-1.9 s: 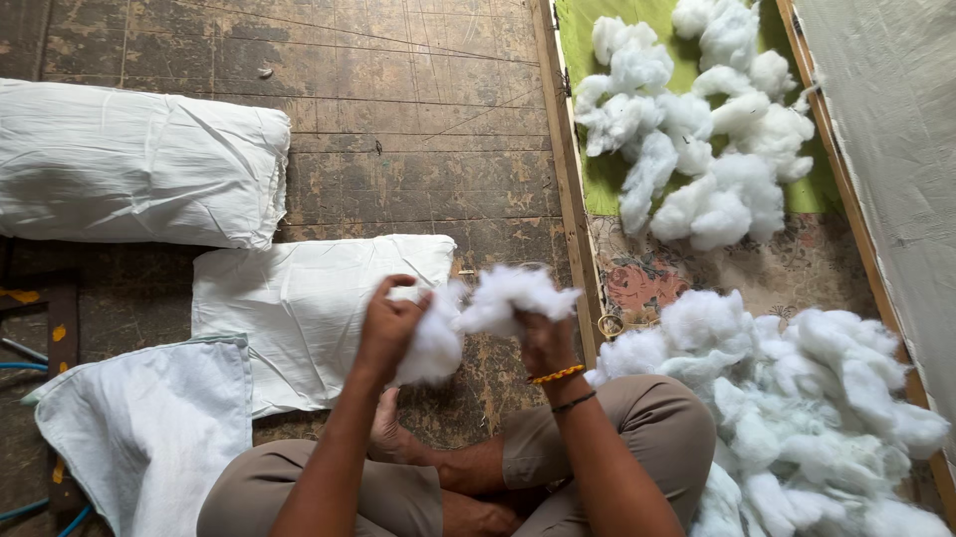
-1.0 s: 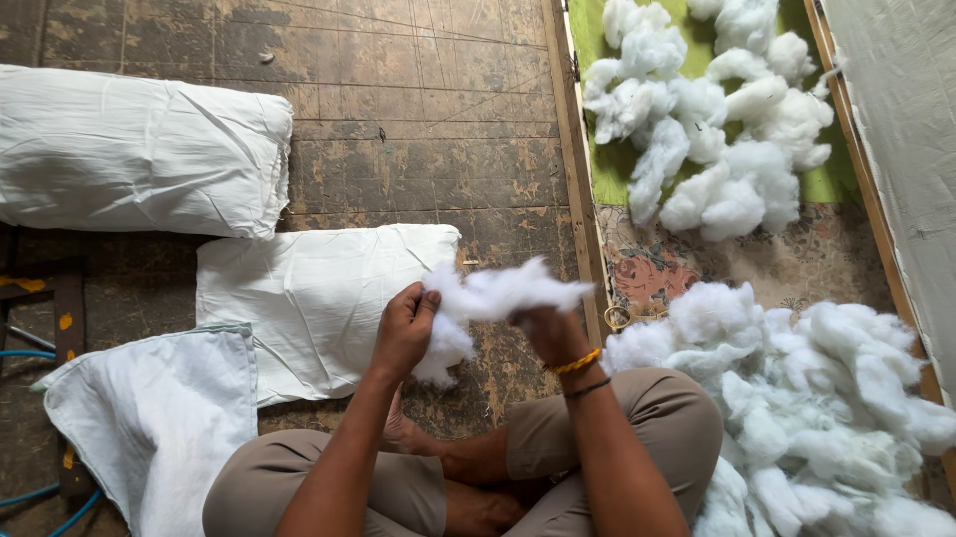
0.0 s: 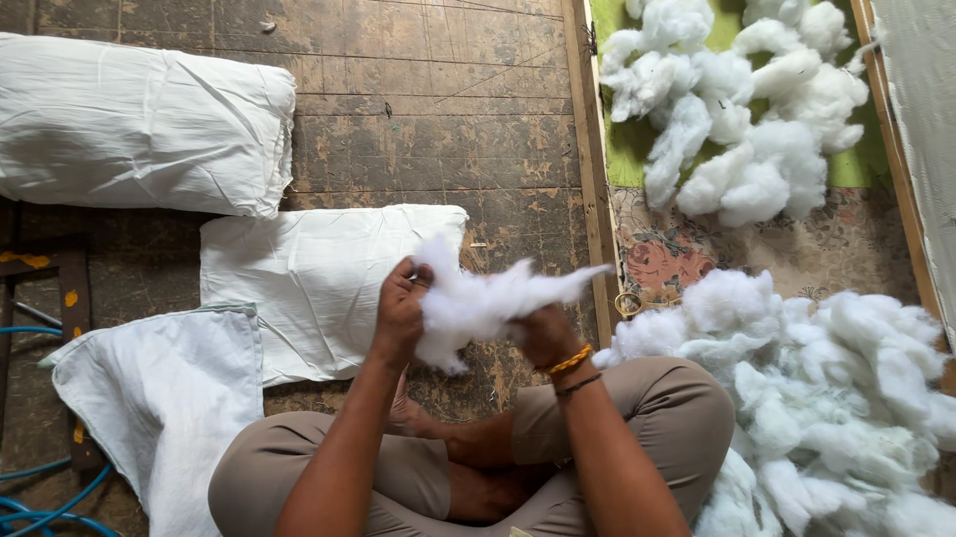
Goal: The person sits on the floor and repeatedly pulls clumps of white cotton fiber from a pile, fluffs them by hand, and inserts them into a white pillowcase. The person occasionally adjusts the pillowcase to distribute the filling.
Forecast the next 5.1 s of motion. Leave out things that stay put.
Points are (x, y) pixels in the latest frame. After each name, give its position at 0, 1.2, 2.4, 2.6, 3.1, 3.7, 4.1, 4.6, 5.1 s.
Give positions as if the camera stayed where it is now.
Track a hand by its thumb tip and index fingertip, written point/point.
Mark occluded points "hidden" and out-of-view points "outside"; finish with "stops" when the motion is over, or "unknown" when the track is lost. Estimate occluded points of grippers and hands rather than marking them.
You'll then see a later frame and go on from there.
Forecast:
white pillowcase: (320, 292) (320, 292) (320, 292) (320, 292) (320, 292) (320, 292) (328, 273) (320, 282) (323, 269)
white cotton clump: (478, 301) (467, 304) (469, 302) (465, 306) (461, 294) (556, 265) (480, 268) hidden hidden
left hand: (430, 268)/(439, 279) (447, 280)/(439, 278) (470, 301)/(462, 294) (463, 301)/(455, 293) (426, 288)/(415, 279) (498, 277)/(482, 240) (429, 280)/(442, 255) (433, 316)/(441, 262) (416, 260)/(393, 220)
right hand: (489, 315)/(484, 309) (488, 299)/(488, 293) (486, 284)/(484, 278) (483, 284)/(474, 298) (542, 265)/(540, 259) (563, 257)/(557, 244) (497, 267)/(488, 261) (406, 282)/(395, 282) (441, 263)/(427, 247)

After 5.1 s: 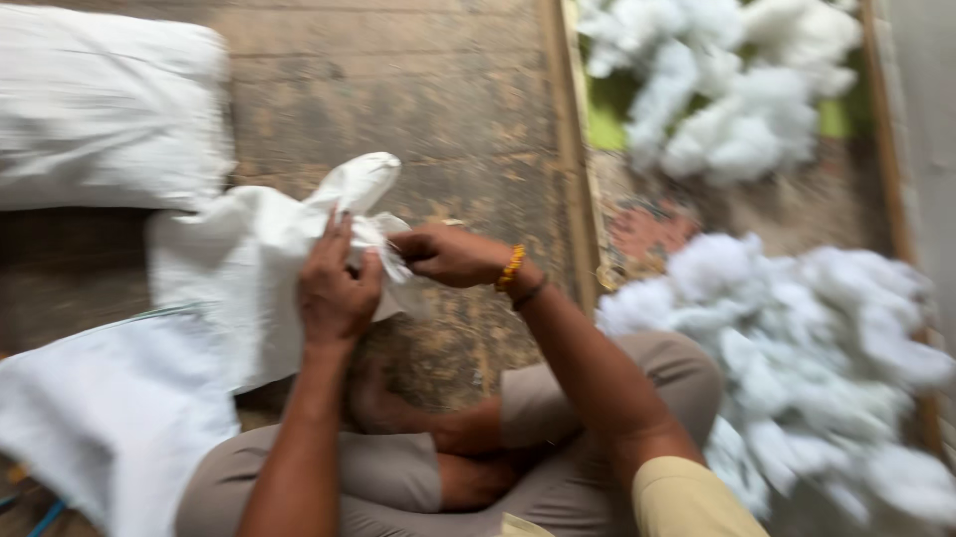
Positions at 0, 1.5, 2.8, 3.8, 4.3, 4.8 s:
white pillowcase: (272, 268) (297, 275) stops
large white cotton clump: hidden (931, 159) (477, 279) (461, 272) (455, 292) (433, 279)
bluish-white cotton clump: hidden (572, 262) (556, 296) stops
left hand: (377, 250)/(349, 208) (584, 280)/(568, 233) (465, 301)/(455, 283) (413, 272)/(400, 285) (428, 288)/(430, 264) (400, 260)/(397, 263)
right hand: (405, 252)/(389, 235) outside (509, 219)/(513, 243) (535, 211)/(536, 213) (498, 245)/(493, 235) (493, 262)/(494, 240)

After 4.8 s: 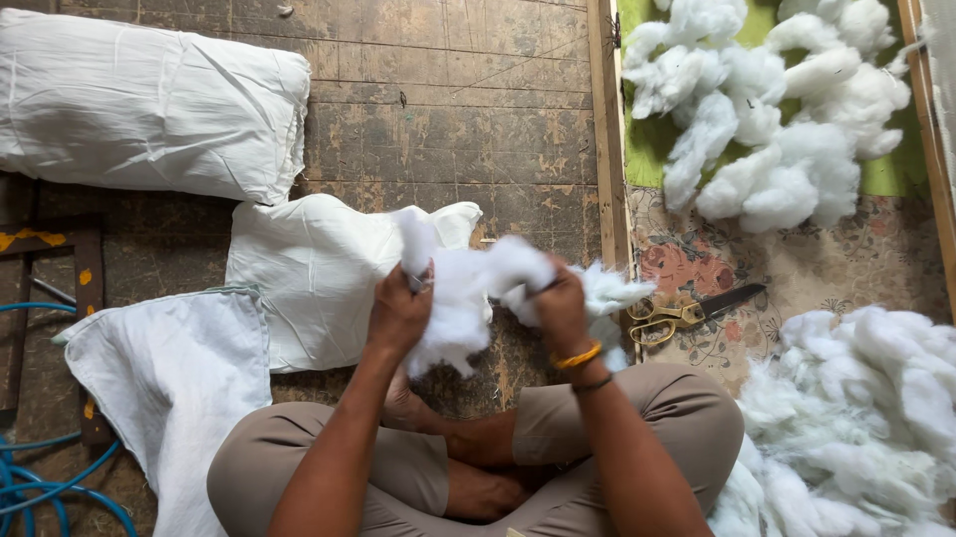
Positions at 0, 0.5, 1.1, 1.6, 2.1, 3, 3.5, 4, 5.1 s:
large white cotton clump: (460, 295) (458, 311) (462, 319) (473, 308) (481, 303) (477, 295) (468, 298) (468, 298) (468, 306)
left hand: (430, 275)/(427, 278) (461, 281)/(459, 289) (471, 316)/(471, 295) (452, 316)/(457, 300) (455, 306)/(448, 288) (491, 317)/(460, 272) (456, 290)/(451, 285) (469, 303)/(464, 286) (462, 307)/(461, 290)
right hand: (519, 284)/(521, 263) (483, 303)/(492, 301) (505, 298)/(503, 268) (541, 284)/(535, 253) (546, 276)/(536, 268) (502, 288)/(493, 263) (510, 279)/(516, 271) (496, 293)/(498, 280) (528, 280)/(532, 269)

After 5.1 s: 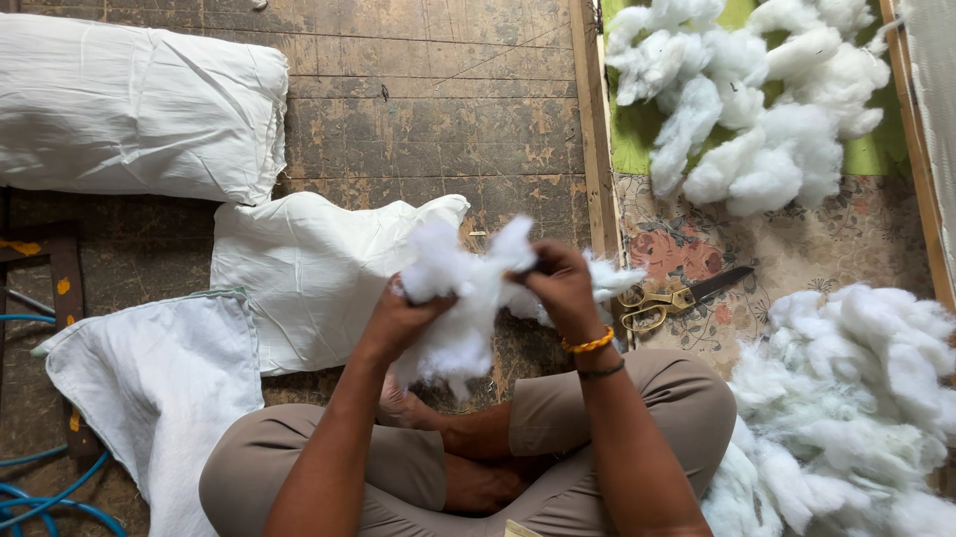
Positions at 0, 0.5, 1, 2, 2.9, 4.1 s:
left hand: (454, 299)/(453, 283) (463, 303)/(457, 283) (448, 287)/(442, 275) (455, 291)/(447, 274) (439, 291)/(438, 282) (447, 294)/(425, 265)
right hand: (520, 270)/(524, 259) (488, 292)/(498, 278) (534, 251)/(545, 247) (499, 263)/(495, 269) (484, 287)/(484, 266) (494, 279)/(498, 266)

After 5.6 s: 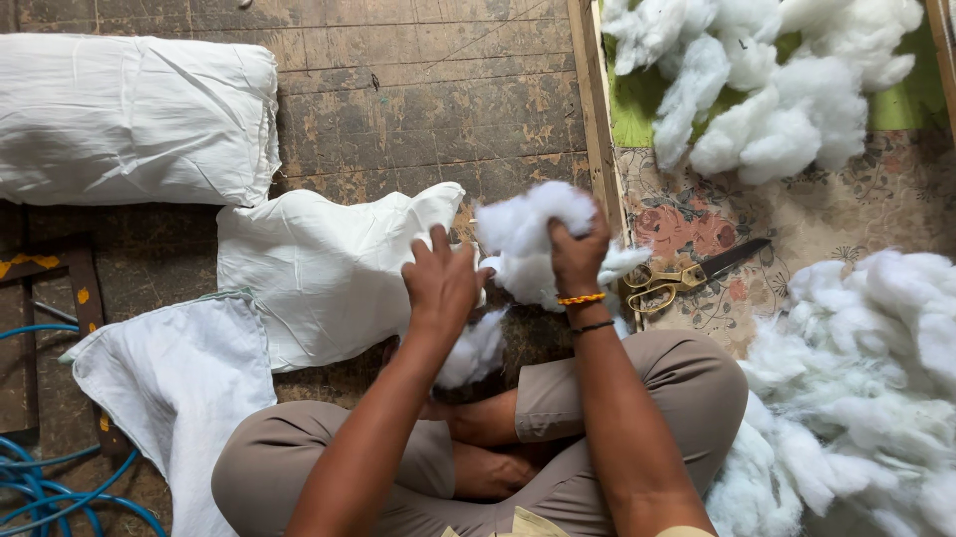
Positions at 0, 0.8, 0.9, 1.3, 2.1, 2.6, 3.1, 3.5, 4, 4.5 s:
small white cotton clump: (472, 351) (472, 351) (472, 351) (472, 351) (448, 297) (460, 255) (469, 266) (429, 305) (459, 299) (465, 293)
left hand: (481, 274)/(456, 276) (447, 308)/(479, 244) (452, 304)/(476, 254) (395, 257)/(388, 224) (449, 292)/(421, 260) (403, 273)/(412, 280) (415, 273)/(417, 266) (417, 264)/(420, 279) (473, 303)/(451, 282) (475, 306)/(465, 286)
right hand: (552, 218)/(566, 195) (428, 298)/(421, 286) (423, 305)/(417, 289) (458, 269)/(449, 251) (486, 304)/(480, 269) (500, 281)/(515, 244) (505, 269)/(514, 235) (483, 304)/(477, 293) (499, 296)/(486, 273) (501, 300)/(493, 262)

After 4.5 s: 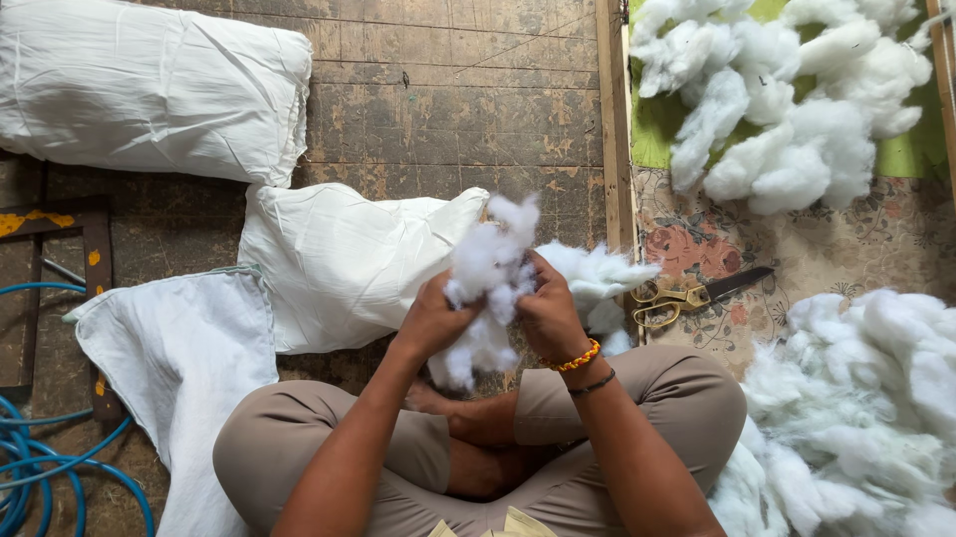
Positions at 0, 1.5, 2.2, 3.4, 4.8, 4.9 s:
small white cotton clump: (487, 283) (469, 296) (447, 284) (491, 274) (465, 275) (473, 275)
left hand: (489, 299)/(479, 279) (456, 282)/(450, 267) (439, 267)/(418, 258) (464, 288)/(453, 268) (442, 260)/(427, 245) (450, 269)/(438, 252)
right hand: (515, 296)/(511, 258) (527, 278)/(517, 260) (490, 300)/(491, 266) (580, 253)/(578, 243) (540, 275)/(533, 257) (555, 271)/(552, 252)

